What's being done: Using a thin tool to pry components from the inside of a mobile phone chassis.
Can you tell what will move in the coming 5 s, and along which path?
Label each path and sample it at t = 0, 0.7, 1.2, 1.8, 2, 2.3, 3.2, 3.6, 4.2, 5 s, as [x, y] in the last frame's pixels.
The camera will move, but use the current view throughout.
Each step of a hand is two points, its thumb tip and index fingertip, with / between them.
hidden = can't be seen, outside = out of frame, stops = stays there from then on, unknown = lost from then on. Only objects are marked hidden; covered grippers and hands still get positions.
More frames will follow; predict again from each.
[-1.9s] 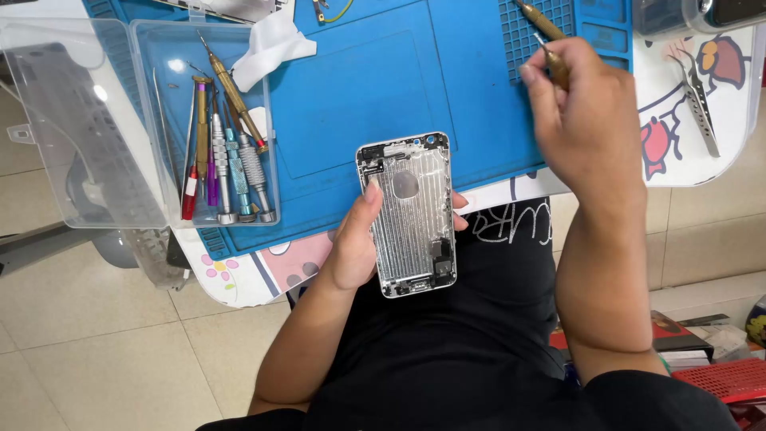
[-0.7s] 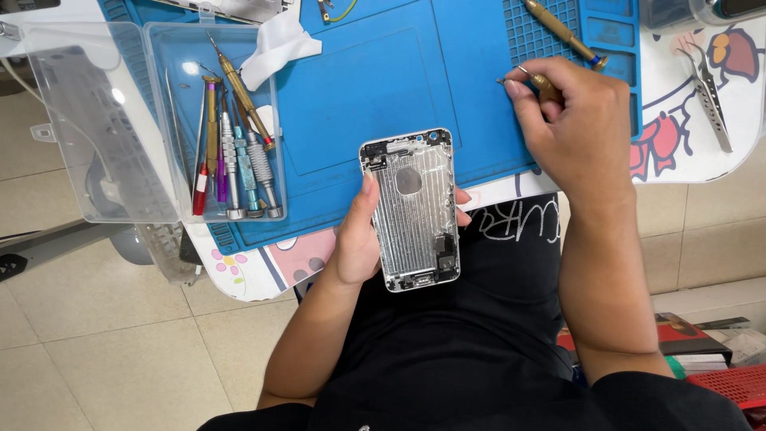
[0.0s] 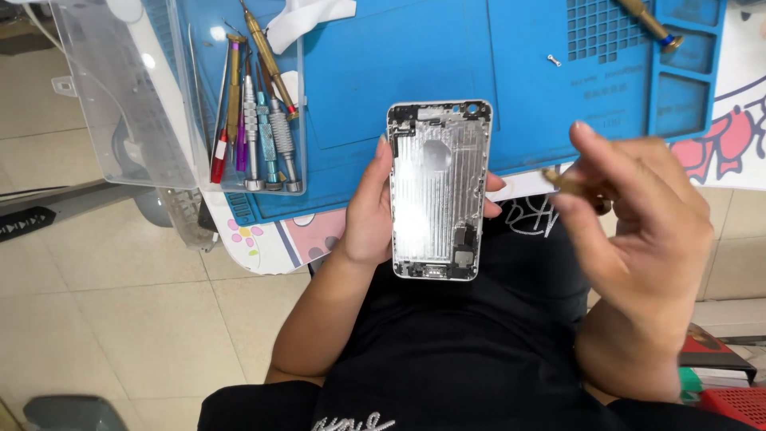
silver phone chassis: [438, 192] [442, 184] [454, 187] [454, 189] [454, 189] [453, 189] [450, 189] [444, 186] [441, 188] [433, 184]
brass precision screwdriver: [574, 188] [469, 230] [457, 230] [453, 228] [454, 229] [455, 229] [449, 228] [442, 226] [429, 222] [425, 220]
left hand: [382, 137]/[472, 136] [376, 140]/[458, 137] [389, 147]/[470, 156] [388, 148]/[466, 155] [387, 151]/[464, 154] [386, 152]/[463, 156] [381, 152]/[460, 156] [378, 158]/[424, 153] [373, 155]/[408, 142] [368, 148]/[454, 145]
right hand: [566, 176]/[586, 119] [470, 240]/[470, 214] [457, 235]/[452, 213] [460, 235]/[454, 214] [462, 239]/[458, 217] [461, 236]/[458, 216] [460, 239]/[453, 220] [444, 229]/[444, 210] [432, 235]/[433, 210] [430, 221]/[428, 207]

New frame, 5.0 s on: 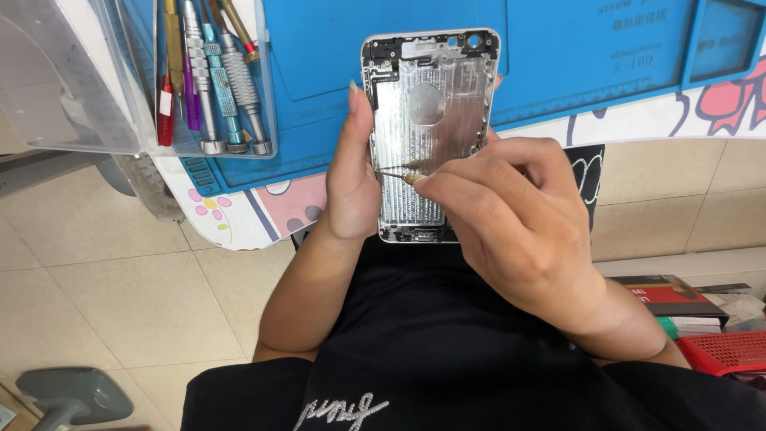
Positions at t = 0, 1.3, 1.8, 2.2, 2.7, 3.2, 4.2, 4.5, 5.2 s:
brass precision screwdriver: [419, 182] [428, 175] [503, 164] [664, 95] [619, 57] [611, 56] [481, 205] [443, 194] [437, 195]
left hand: [348, 94]/[453, 89] [353, 87]/[456, 75] [352, 81]/[472, 87] [354, 81]/[480, 79] [354, 82]/[475, 78] [352, 81]/[478, 78] [359, 83]/[478, 93] stops
right hand: [425, 183]/[422, 166] [454, 181]/[428, 172] [509, 163]/[506, 157] [654, 76]/[685, 54] [624, 67]/[617, 38] [614, 85]/[600, 4] [458, 213]/[467, 176] [446, 202]/[446, 178] [447, 211]/[444, 186]

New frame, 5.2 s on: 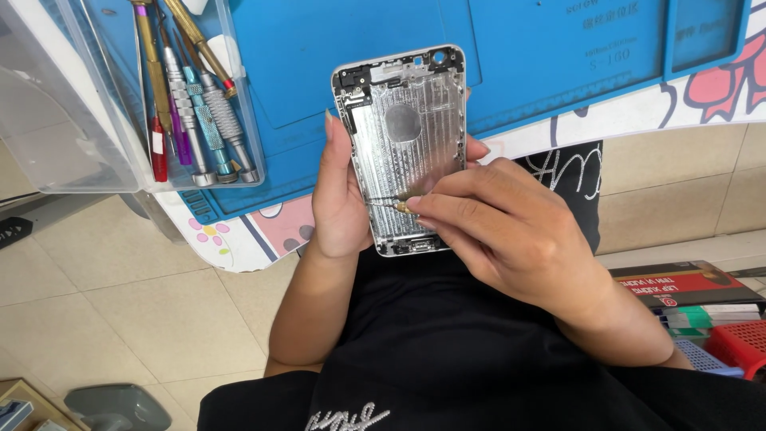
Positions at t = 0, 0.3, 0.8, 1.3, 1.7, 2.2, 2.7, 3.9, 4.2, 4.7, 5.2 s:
silver phone chassis: [405, 152] [404, 151] [400, 152] [395, 154] [391, 151] [389, 149] [387, 148] [397, 149] stops
brass precision screwdriver: [412, 210] [411, 208] [407, 209] [395, 210] [386, 205] [393, 206] [396, 205] [435, 175] [451, 168] [461, 164] [490, 167]
left hand: [324, 113]/[439, 104] [326, 113]/[438, 107] [323, 119]/[426, 103] [310, 122]/[416, 82] [303, 116]/[414, 85] [300, 109]/[413, 81] [305, 111]/[416, 85] [384, 149]/[441, 84] [391, 142]/[444, 90] [405, 149]/[445, 88] [391, 140]/[447, 96]
right hand: [425, 223]/[416, 201] [425, 220]/[416, 200] [413, 219]/[402, 192] [407, 225]/[399, 201] [410, 217]/[390, 193] [402, 221]/[387, 195] [411, 225]/[386, 214] [463, 180]/[442, 173] [471, 166]/[457, 165] [466, 168]/[469, 156] [469, 177]/[481, 155]

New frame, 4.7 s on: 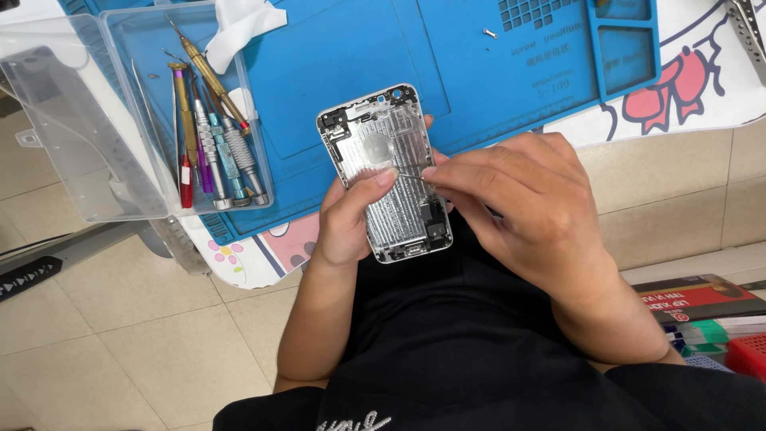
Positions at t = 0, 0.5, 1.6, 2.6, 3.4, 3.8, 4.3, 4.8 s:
brass precision screwdriver: [431, 181] [457, 182] [526, 93] [511, 105] [514, 99] [489, 194] [418, 186] [546, 62]
small dark metal bracket: hidden hidden [398, 191] [399, 190] [401, 188] [405, 184] [407, 184] [450, 124]
left hand: [387, 173]/[419, 121] [374, 166]/[421, 127] [378, 168]/[422, 125] [378, 168]/[423, 125] [375, 166]/[420, 123] [324, 150]/[416, 134] [345, 159]/[397, 141] [345, 151]/[428, 133]
right hand: [437, 184]/[435, 173] [441, 192]/[447, 173] [515, 87]/[516, 61] [507, 114]/[481, 66] [504, 102]/[505, 63] [455, 186]/[456, 158] [414, 194]/[412, 181] [508, 71]/[521, 67]

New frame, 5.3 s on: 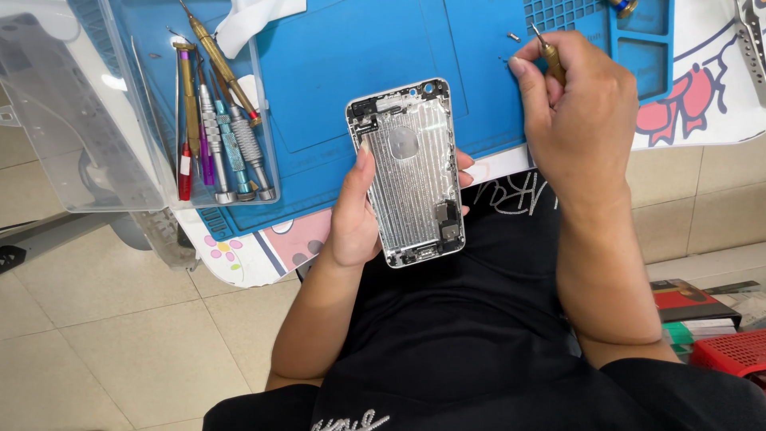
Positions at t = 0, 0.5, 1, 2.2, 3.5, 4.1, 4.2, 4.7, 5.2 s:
brass precision screwdriver: [553, 61] [553, 74] [542, 82] [405, 229] [402, 225] stops
left hand: [358, 143]/[442, 130] [360, 143]/[442, 137] [359, 143]/[442, 130] [333, 134]/[423, 127] [330, 137]/[426, 129] stops
right hand: [522, 61]/[531, 66] [528, 74]/[522, 45] [525, 77]/[506, 54] [420, 236]/[409, 222] [412, 230]/[403, 217] stops

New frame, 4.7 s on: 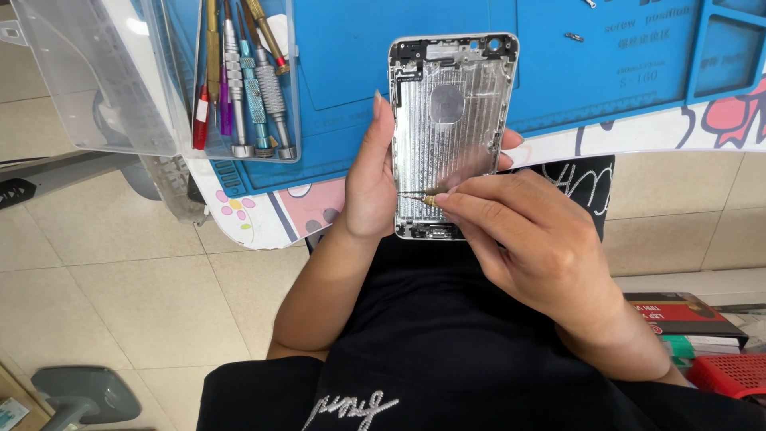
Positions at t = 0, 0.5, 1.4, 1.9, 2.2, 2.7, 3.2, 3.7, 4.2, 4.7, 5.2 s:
brass precision screwdriver: [440, 202] [445, 203] [447, 203] [456, 200] [464, 200] [467, 211] [461, 205] [463, 207] [463, 208] [441, 200] [450, 191]
left hand: [374, 97]/[481, 105] [377, 98]/[484, 105] [371, 98]/[482, 106] [366, 95]/[477, 108] [363, 89]/[476, 93] [371, 85]/[480, 92] [367, 93]/[470, 78] [367, 92]/[476, 93] stops
right hand: [447, 213]/[444, 195] [452, 213]/[449, 198] [458, 218]/[450, 196] [462, 217]/[436, 195] [456, 215]/[431, 186] [446, 223]/[420, 187] [453, 225]/[428, 185] [451, 218]/[429, 181] [448, 214]/[428, 184] [447, 226]/[427, 199] [472, 213]/[453, 194]

